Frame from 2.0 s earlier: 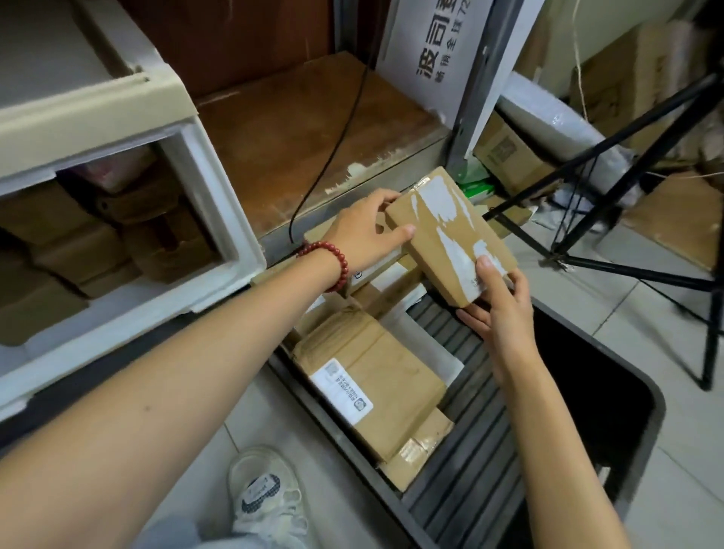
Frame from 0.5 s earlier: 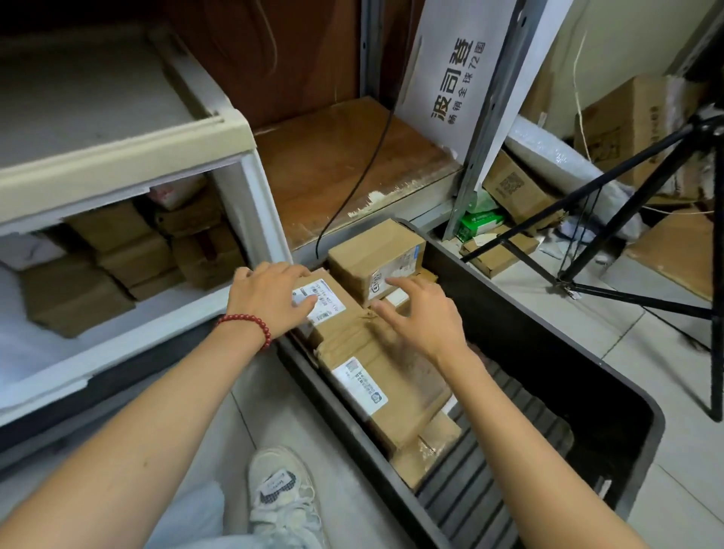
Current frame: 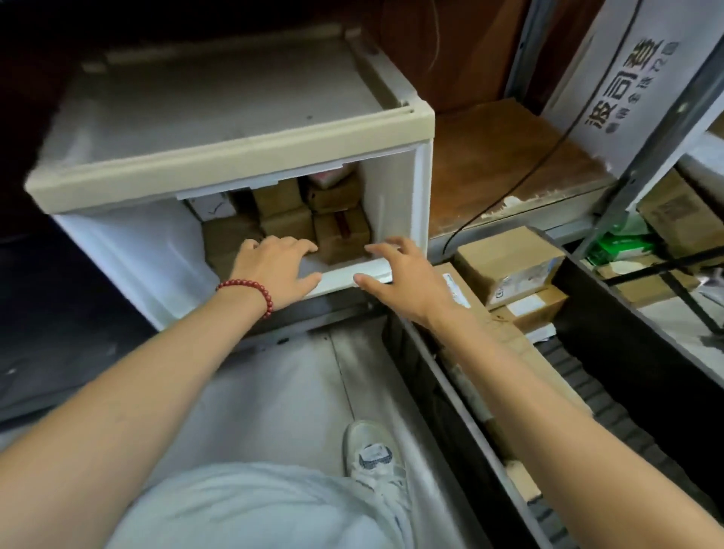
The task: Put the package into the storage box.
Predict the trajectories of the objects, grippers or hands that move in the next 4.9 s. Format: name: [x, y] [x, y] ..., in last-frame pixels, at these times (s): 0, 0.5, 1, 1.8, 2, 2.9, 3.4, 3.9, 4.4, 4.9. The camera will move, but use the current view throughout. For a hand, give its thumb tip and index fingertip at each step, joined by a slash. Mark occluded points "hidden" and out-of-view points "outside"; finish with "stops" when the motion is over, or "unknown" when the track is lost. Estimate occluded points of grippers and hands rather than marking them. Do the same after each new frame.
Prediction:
small cardboard box with barcode label: [277, 198] [277, 198] [277, 198] [261, 210] [262, 223] [319, 321] [291, 312] [305, 310] [314, 298] [372, 275]
left hand: [321, 268]/[315, 238] [273, 267]/[258, 236] [274, 243]/[253, 197] [281, 229]/[236, 190] [285, 249]/[237, 207] [302, 347]/[263, 292] [294, 312]/[251, 287] [310, 346]/[257, 290] [298, 303]/[258, 279] [354, 285]/[333, 232]
right hand: [356, 274]/[367, 243] [316, 263]/[333, 229] [291, 232]/[309, 187] [291, 265]/[284, 226] [304, 280]/[287, 242] [360, 356]/[360, 314] [345, 356]/[325, 302] [361, 308]/[353, 288] [358, 315]/[370, 289] [400, 290]/[413, 274]

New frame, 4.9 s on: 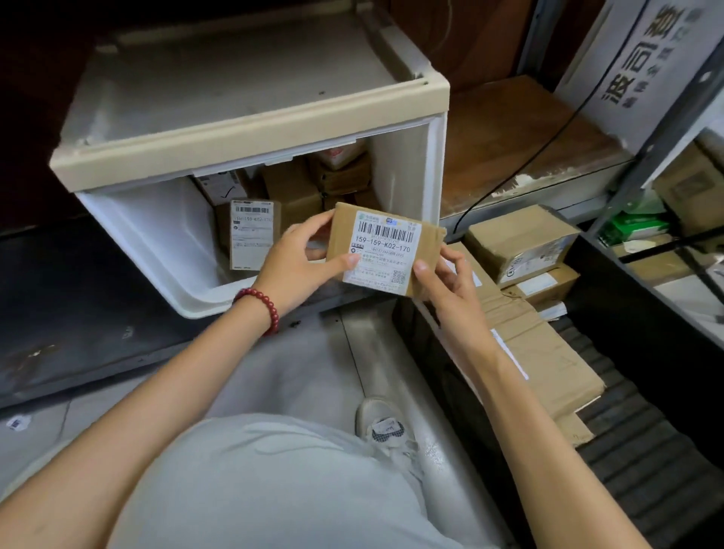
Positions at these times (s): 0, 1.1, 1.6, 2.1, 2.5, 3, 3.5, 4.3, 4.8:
small cardboard box with barcode label: [384, 250] [578, 345] [565, 330] stops
flat cardboard box with large label: [253, 234] [253, 234] [253, 234] [253, 234] [253, 234] [259, 232] [256, 214] [292, 274] [283, 269]
left hand: [367, 259]/[345, 208] [561, 288]/[562, 266] [494, 263]/[487, 238] [342, 251]/[336, 219] [254, 255]/[230, 223] [254, 259]/[230, 241] [250, 231]/[228, 213] [286, 290]/[259, 271] [313, 312]/[249, 269]
right hand: [412, 265]/[425, 250] [605, 356]/[623, 366] [572, 312]/[596, 309] [412, 255]/[431, 229] [291, 244]/[308, 216] [266, 254]/[276, 244] [267, 235]/[277, 218] [321, 293]/[321, 271] [322, 275]/[324, 250]

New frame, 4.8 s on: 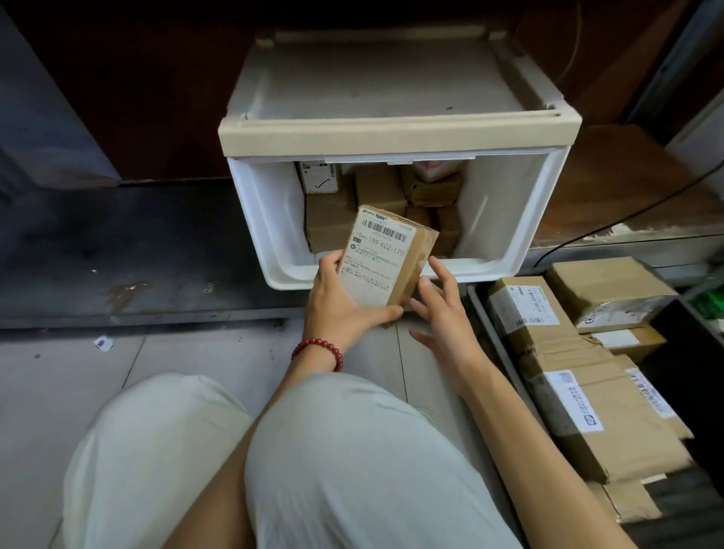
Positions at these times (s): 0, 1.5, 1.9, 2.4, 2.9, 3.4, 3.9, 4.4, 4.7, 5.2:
flat cardboard box with large label: [385, 260] [430, 288] [513, 225] [682, 301] [636, 374] [612, 349] [635, 344] stops
left hand: [402, 307]/[350, 254] [438, 247]/[413, 219] [547, 170]/[522, 163] [719, 254]/[659, 249] [664, 348]/[659, 316] [628, 334]/[615, 301] [506, 281]/[491, 248] [383, 263]/[370, 233] [356, 240]/[342, 212] [374, 235]/[356, 209]
right hand: [419, 274]/[423, 252] [490, 250]/[457, 260] [573, 261]/[548, 256] outside [709, 387]/[710, 406] [671, 363]/[684, 378] [591, 310]/[619, 290] [436, 278]/[451, 247] [383, 262]/[400, 231] [378, 241]/[401, 215]

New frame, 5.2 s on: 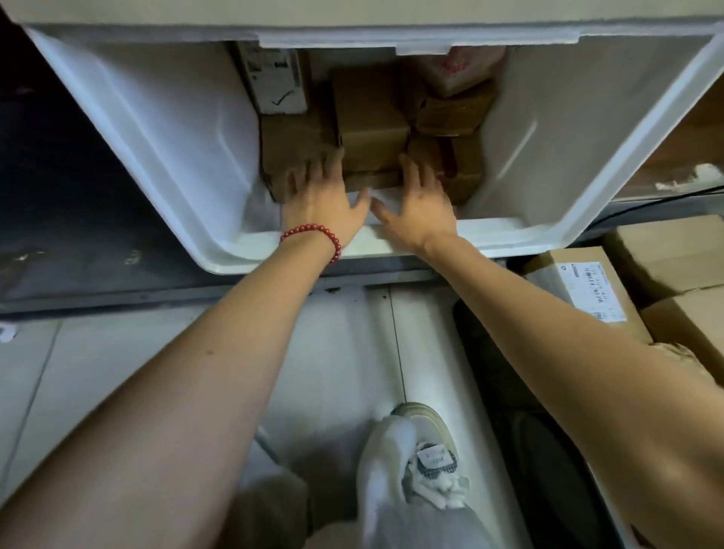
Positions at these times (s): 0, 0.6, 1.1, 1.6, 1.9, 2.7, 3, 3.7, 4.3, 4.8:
cardboard box with scribbled label: [369, 117] [369, 117] [376, 130] [386, 147] [407, 200] [463, 314] [420, 281] [410, 291] [486, 268] outside
left hand: [365, 186]/[335, 142] [371, 172]/[334, 124] [389, 146]/[344, 141] [367, 131]/[330, 141] [385, 189]/[342, 195] [436, 333]/[378, 271] [373, 279]/[353, 248] [357, 237]/[343, 245] [456, 272]/[406, 230] outside
right hand: [370, 195]/[405, 152] [386, 177]/[420, 124] [393, 176]/[416, 141] [408, 219]/[426, 164] [457, 209]/[466, 171] [572, 287]/[529, 288] [536, 303]/[506, 303] [496, 325]/[510, 274] [608, 256]/[524, 240] outside

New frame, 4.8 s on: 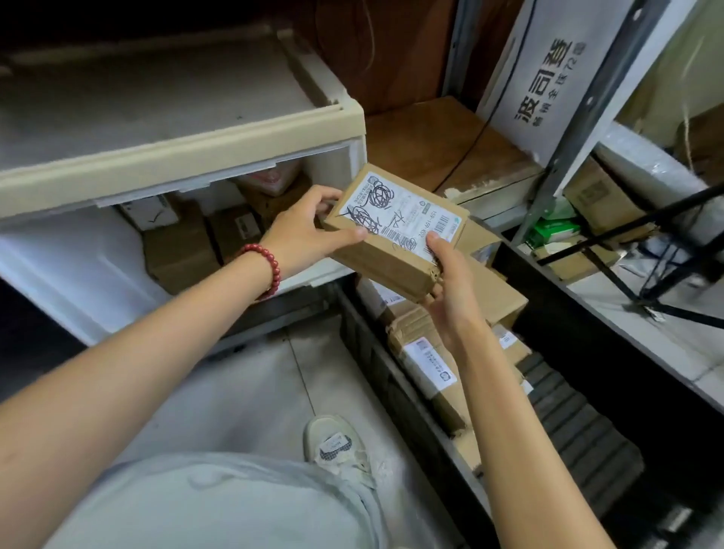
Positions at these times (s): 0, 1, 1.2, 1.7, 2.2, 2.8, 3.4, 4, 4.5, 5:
cardboard box with scribbled label: [394, 230] [582, 298] [581, 286] [556, 314] [537, 332] stops
left hand: [368, 228]/[349, 196] [601, 261]/[576, 235] [599, 262]/[579, 231] [566, 296]/[540, 257] [538, 267]/[512, 239] [358, 256]/[344, 226] [183, 303]/[168, 270] [189, 292]/[166, 268] [186, 271]/[147, 262] [185, 248]/[143, 247]
right hand: [424, 237]/[422, 238] [648, 300]/[637, 302] [620, 298]/[636, 293] [589, 313]/[630, 315] [561, 281]/[584, 270] [409, 253]/[424, 223] [233, 285]/[244, 240] [222, 271]/[232, 244] [197, 270]/[208, 248] [196, 251]/[219, 232]

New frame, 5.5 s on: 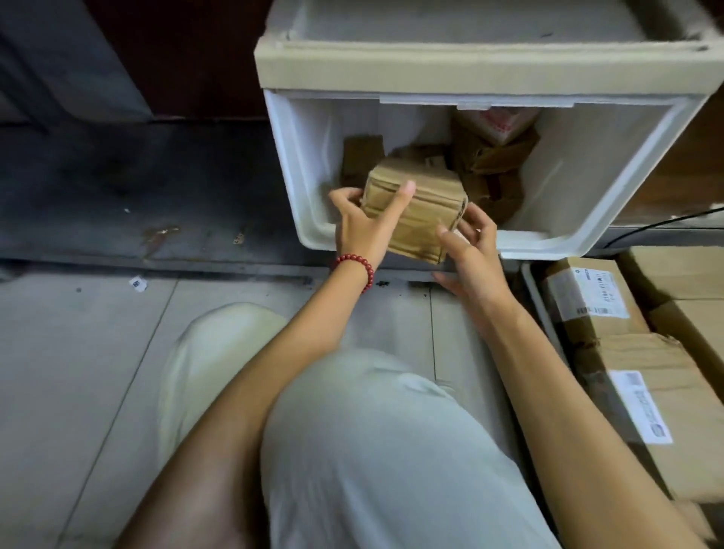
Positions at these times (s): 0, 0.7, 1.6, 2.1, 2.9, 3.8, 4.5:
larger taped cardboard box with label: [413, 211] [419, 242] [425, 261] [432, 249] [638, 231] outside outside
left hand: [410, 186]/[364, 190] [406, 247]/[362, 229] [414, 295]/[356, 225] [397, 242]/[349, 222] [572, 237]/[544, 169] outside outside
right hand: [438, 225]/[465, 202] [483, 255]/[466, 252] [496, 254]/[490, 249] [505, 257]/[485, 260] [675, 268]/[708, 246] outside outside

